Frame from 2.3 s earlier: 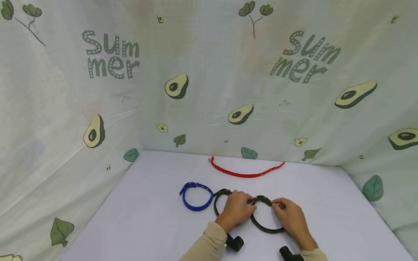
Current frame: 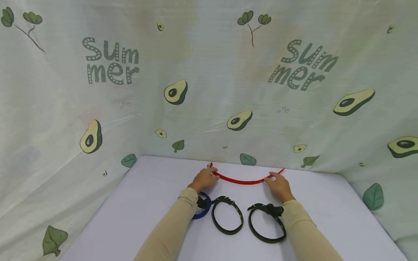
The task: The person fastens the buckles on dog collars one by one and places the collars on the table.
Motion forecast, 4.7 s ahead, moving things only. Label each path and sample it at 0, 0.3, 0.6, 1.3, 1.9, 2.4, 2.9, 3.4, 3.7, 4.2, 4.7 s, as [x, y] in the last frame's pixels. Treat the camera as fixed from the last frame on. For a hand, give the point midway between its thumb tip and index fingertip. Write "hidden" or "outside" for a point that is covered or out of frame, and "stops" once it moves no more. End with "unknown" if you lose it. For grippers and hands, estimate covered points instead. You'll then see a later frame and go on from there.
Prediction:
red dog collar: [246, 182] [245, 182] [247, 185] [248, 189] [248, 188] [246, 201] [245, 213] [245, 220] [244, 222] stops
left hand: [220, 176] [218, 177] [218, 178] [221, 178] [217, 173] [212, 170] [216, 171] [220, 174] [223, 174] [232, 178] [238, 183]
right hand: [272, 179] [271, 180] [272, 184] [275, 184] [280, 180] [282, 184] [286, 187] [272, 189] [265, 188] [255, 188] [251, 191]

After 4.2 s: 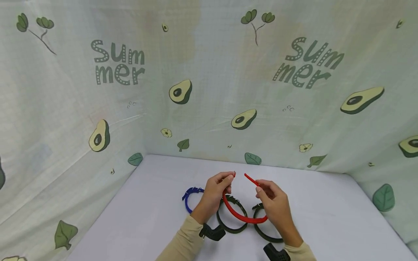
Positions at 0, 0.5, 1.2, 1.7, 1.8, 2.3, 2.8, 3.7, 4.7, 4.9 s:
left hand: [236, 177] [242, 181] [247, 188] [250, 185] [247, 183] [241, 177] [250, 186] stops
right hand: [259, 187] [255, 190] [252, 190] [248, 191] [249, 191] [252, 192] [258, 189] [264, 183] [263, 190] [263, 190]

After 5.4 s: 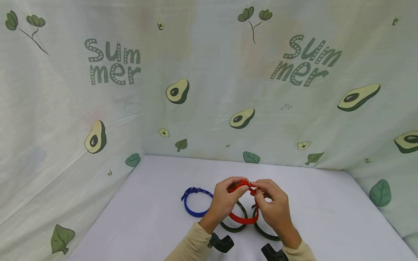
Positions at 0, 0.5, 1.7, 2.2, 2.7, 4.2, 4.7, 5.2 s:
red dog collar: [245, 220] [246, 222] [250, 218] [249, 216] [251, 219] [251, 228] stops
left hand: [250, 186] [246, 184] [242, 181] [240, 178] [253, 190] stops

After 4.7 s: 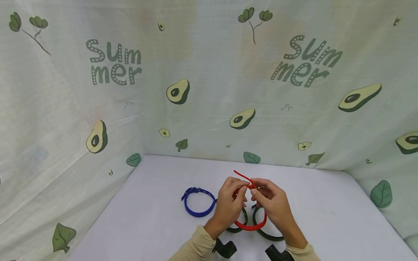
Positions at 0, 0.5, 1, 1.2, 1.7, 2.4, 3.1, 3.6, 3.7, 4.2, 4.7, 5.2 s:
red dog collar: [250, 228] [252, 226] [253, 224] [250, 218] [249, 217] [245, 218] [245, 219] [245, 219] [245, 218] stops
right hand: [253, 189] [257, 190] [261, 188] [261, 188] [263, 188] [260, 183] [259, 187] [259, 188] [259, 188] [260, 189] [258, 190] [256, 188]

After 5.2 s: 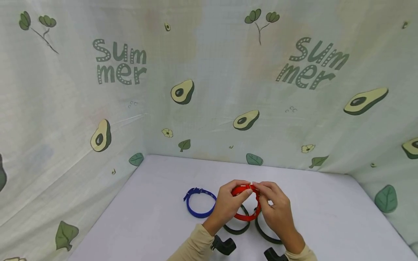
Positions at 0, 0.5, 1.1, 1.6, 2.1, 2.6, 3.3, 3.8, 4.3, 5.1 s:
red dog collar: [246, 218] [244, 216] [253, 225] [254, 226] [265, 233] [274, 227] [290, 230] [295, 233] [304, 236] [313, 245]
left hand: [253, 189] [244, 182] [252, 187] [250, 189] [258, 195] [263, 195] [279, 201] [286, 207] [296, 214] [300, 229]
right hand: [260, 190] [254, 191] [261, 191] [261, 191] [273, 196] [288, 207] [312, 215] [316, 217] [326, 220] [335, 233]

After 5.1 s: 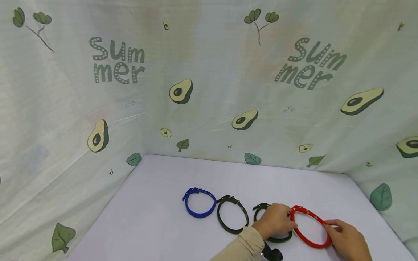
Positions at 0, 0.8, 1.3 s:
left hand: [298, 228] [300, 225] [295, 219]
right hand: [331, 232] [335, 235] [343, 235]

